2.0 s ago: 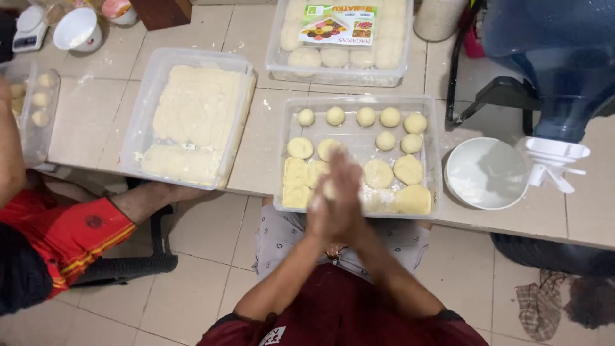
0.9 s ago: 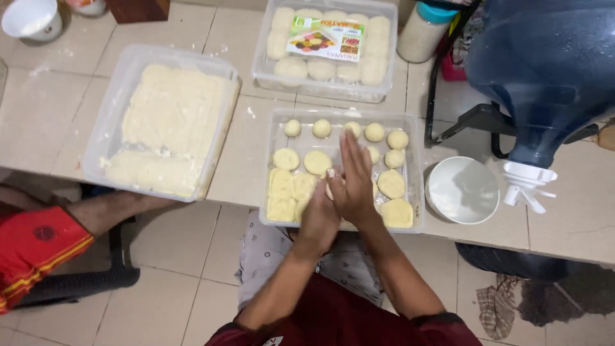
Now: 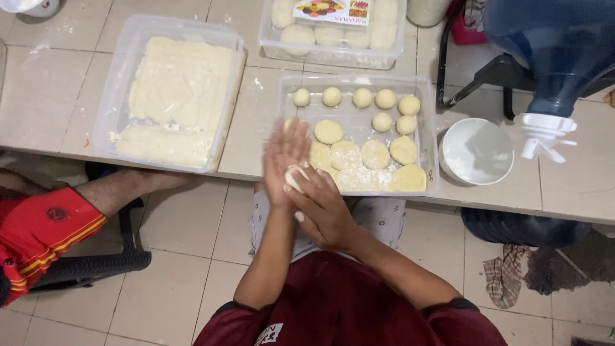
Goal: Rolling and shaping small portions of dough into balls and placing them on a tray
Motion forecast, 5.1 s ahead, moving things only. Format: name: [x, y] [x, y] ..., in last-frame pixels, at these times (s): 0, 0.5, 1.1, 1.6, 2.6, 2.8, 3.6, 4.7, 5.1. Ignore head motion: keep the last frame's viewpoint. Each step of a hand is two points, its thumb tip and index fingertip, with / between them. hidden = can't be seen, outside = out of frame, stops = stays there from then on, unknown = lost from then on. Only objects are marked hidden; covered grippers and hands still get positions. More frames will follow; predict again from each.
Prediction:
small pale dough ball: [295, 178] [342, 148] [320, 188] [321, 156] [313, 158] [320, 160] [342, 167] [330, 169] [324, 172]
left hand: [271, 144]/[285, 120] [322, 157]/[333, 142] [316, 149]/[340, 140] [296, 148]/[310, 128] [279, 142]/[302, 118] [321, 157]/[333, 134] [324, 160]/[340, 142] [307, 152]/[325, 133] [295, 160]/[313, 138]
right hand: [303, 200]/[293, 171] [333, 150]/[343, 113] [322, 185]/[311, 157] [322, 163]/[326, 125] [317, 164]/[318, 122] [315, 181]/[306, 140] [340, 163]/[343, 123] [327, 157]/[331, 124] [323, 171]/[327, 140]

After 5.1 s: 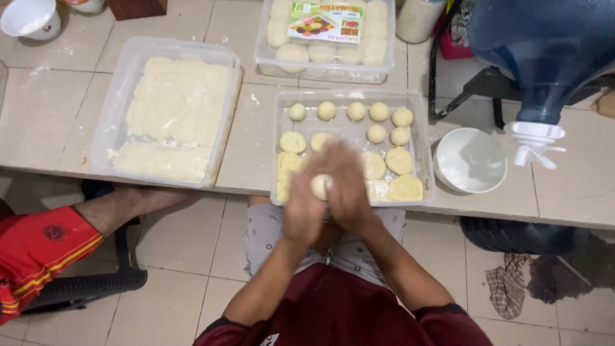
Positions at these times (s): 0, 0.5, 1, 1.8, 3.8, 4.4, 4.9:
small pale dough ball: [321, 186] [304, 194] [321, 191] [291, 209] [325, 194] [324, 199] [303, 201]
left hand: [292, 175]/[309, 153] [279, 172]/[294, 145] [296, 181]/[318, 164] [280, 198]/[290, 184] [296, 185]/[314, 165] [315, 192]/[328, 170] [293, 190]/[300, 158]
right hand: [320, 186]/[323, 154] [299, 228]/[291, 198] [311, 194]/[310, 158] [299, 245]/[285, 210] [321, 200]/[322, 166] [312, 205]/[310, 171] [307, 215]/[297, 186]

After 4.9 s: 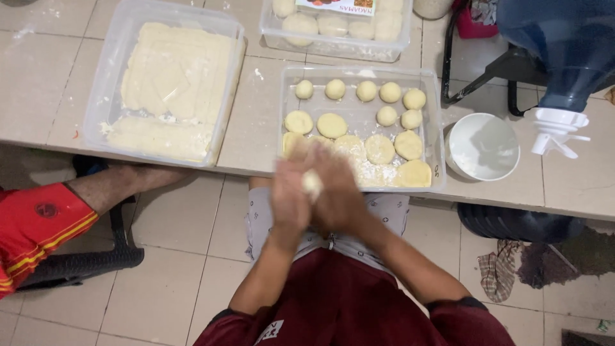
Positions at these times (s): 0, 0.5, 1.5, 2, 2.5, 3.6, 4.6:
small pale dough ball: [311, 184] [306, 188] [296, 196] [304, 187] [311, 178] [323, 168] [354, 112]
left hand: [302, 172]/[309, 138] [316, 164]/[308, 146] [268, 170]/[284, 144] [329, 184]/[344, 160] [301, 167]/[305, 141] [287, 151]/[296, 120] [310, 154]/[309, 146]
right hand: [316, 198]/[306, 167] [302, 218]/[291, 184] [307, 227]/[294, 194] [313, 205]/[316, 169] [318, 195]/[309, 163] [324, 179]/[325, 151] [354, 126]/[354, 102]

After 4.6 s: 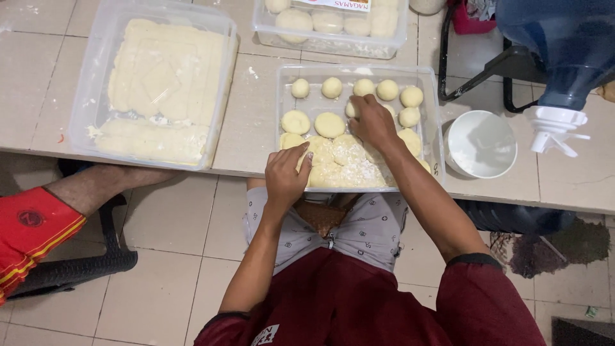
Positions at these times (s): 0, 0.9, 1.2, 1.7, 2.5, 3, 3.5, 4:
pale dough portion: [330, 124] [325, 126] [325, 124] [326, 126] [325, 119] [337, 83] [325, 115] [323, 114]
right hand: [353, 123]/[352, 99] [336, 136]/[318, 118] [334, 140]/[316, 120] [331, 140]/[318, 123] [332, 132]/[319, 114] [332, 98]/[332, 80] [328, 122]/[322, 109] [330, 127]/[323, 108]

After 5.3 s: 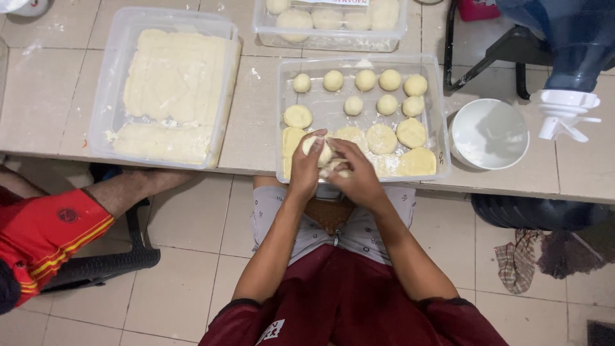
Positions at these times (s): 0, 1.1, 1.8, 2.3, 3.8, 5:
pale dough portion: [318, 150] [326, 138] [329, 144] [336, 151] [330, 144] [325, 149]
left hand: [317, 140]/[322, 127] [322, 142]/[317, 126] [325, 150]/[321, 126] [330, 157]/[328, 139] [317, 142]/[324, 131] [323, 146]/[324, 128]
right hand: [326, 172]/[331, 141] [339, 152]/[343, 132] [323, 163]/[335, 129] [335, 160]/[336, 154] [343, 151]/[344, 130] [323, 167]/[332, 127]

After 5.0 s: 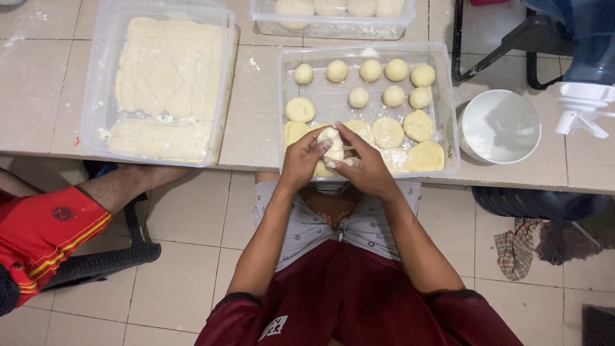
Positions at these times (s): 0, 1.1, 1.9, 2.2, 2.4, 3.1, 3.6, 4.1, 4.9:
pale dough portion: [332, 146] [335, 144] [334, 148] [339, 148] [344, 151] [333, 151] [341, 151] [338, 155] [335, 151]
left hand: [329, 143]/[330, 123] [333, 147]/[332, 122] [332, 143]/[325, 111] [336, 144]/[334, 112] [336, 142]/[338, 118] [335, 153]/[321, 118] [337, 151]/[337, 119] [340, 154]/[323, 119] [334, 146]/[329, 120]
right hand: [329, 165]/[339, 123] [330, 166]/[344, 121] [323, 173]/[340, 124] [328, 154]/[341, 129] [337, 153]/[339, 138] [324, 167]/[333, 129] [331, 157]/[336, 143] [330, 175]/[342, 123] [320, 193]/[333, 136]

